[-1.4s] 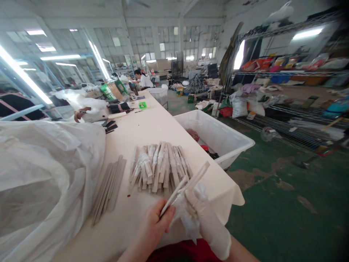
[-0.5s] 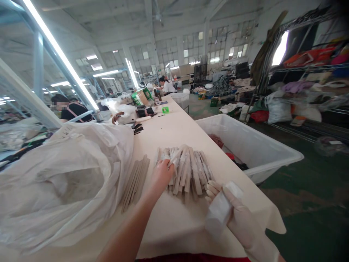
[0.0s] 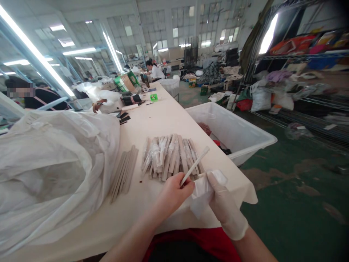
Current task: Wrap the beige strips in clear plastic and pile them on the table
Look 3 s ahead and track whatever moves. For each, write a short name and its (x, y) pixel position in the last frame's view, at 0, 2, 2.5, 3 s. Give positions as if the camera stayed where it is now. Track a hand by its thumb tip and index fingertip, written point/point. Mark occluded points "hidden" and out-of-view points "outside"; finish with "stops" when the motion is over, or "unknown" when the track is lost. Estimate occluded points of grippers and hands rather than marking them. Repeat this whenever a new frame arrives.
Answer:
beige strip: (194, 167) (199, 180) (202, 179) (165, 144)
bunch of clear plastic wrappers: (204, 191) (214, 198) (207, 201) (202, 204)
left hand: (193, 185)/(190, 190) (182, 197)/(180, 204) (184, 198)/(182, 198) (164, 154)/(166, 147)
right hand: (208, 174)/(203, 173) (203, 180)/(199, 181) unknown

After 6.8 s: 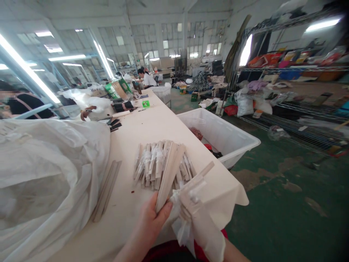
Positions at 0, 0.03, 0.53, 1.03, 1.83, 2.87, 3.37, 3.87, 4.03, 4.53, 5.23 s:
beige strip: (193, 184) (193, 185) (134, 159) (136, 161) (136, 161) (136, 161) (136, 161) (136, 161) (136, 161) hidden hidden
beige strip: (172, 173) (171, 174) (113, 164) (123, 159) (179, 157) (191, 191) (185, 194) (184, 189) (168, 176) (137, 161) (137, 161)
beige strip: (166, 175) (165, 176) (107, 165) (120, 159) (177, 159) (179, 183) (166, 184) (166, 183) (147, 174) (164, 177) (188, 182)
bunch of clear plastic wrappers: (185, 222) (186, 222) (200, 208) (187, 212) hidden (192, 215) (201, 206) (190, 213) (186, 218) (190, 209) (189, 207)
left hand: (166, 204)/(163, 207) (165, 205)/(163, 208) (128, 183)/(129, 184) (131, 173)/(133, 174) (173, 181)/(174, 184) (175, 208)/(172, 222) (169, 205)/(165, 212) (165, 208)/(161, 216) (150, 194)/(148, 200) unknown
right hand: (187, 186)/(180, 187) (189, 185)/(182, 186) (195, 182)/(192, 178) (188, 182)/(185, 181) unknown

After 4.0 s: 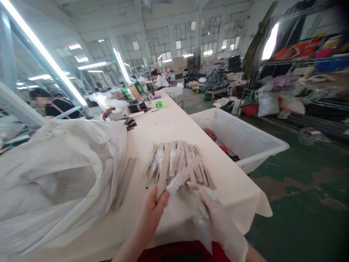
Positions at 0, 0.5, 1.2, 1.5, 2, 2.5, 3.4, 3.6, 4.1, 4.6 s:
beige strip: (184, 175) (154, 159) (154, 159) (154, 159) (154, 159) (154, 159) (154, 159) (154, 159) hidden hidden
beige strip: (164, 171) (179, 176) (204, 183) (206, 181) (202, 177) (205, 201) (208, 183) (202, 196) (149, 155) (151, 159)
bunch of clear plastic wrappers: (203, 218) (206, 210) (205, 208) (208, 207) (204, 214) (222, 203) (216, 204) (223, 200) (217, 209) (211, 210)
right hand: (201, 189)/(194, 184) (208, 182)/(200, 180) (216, 179)/(209, 179) (221, 181)/(208, 181) (199, 199)/(194, 195) (221, 177)/(217, 179) (199, 198)/(197, 194) (217, 181)/(210, 182) (222, 185)/(214, 180) (215, 180)/(208, 175)

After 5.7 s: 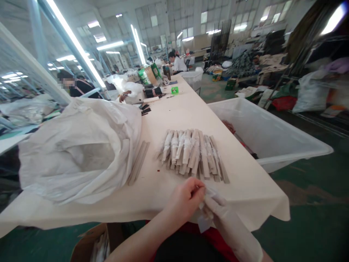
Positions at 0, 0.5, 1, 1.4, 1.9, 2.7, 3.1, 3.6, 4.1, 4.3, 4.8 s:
beige strip: hidden hidden hidden (218, 195) (215, 204) (225, 185) (219, 187) (221, 179) (168, 144) stops
beige strip: hidden hidden hidden (197, 188) (192, 194) (200, 184) (189, 184) (196, 189) (163, 139) (160, 143) (216, 184)
bunch of clear plastic wrappers: (207, 209) (215, 200) (222, 199) (233, 190) (238, 193) (237, 196) (226, 198) (214, 201) (223, 200) (228, 198) (224, 192)
left hand: (202, 189)/(204, 190) (143, 164)/(143, 162) unknown
right hand: (210, 192)/(205, 193) (214, 186)/(217, 192) (221, 178)/(219, 181) (231, 171)/(229, 173) (238, 172)/(238, 184) (223, 183)/(216, 182) unknown

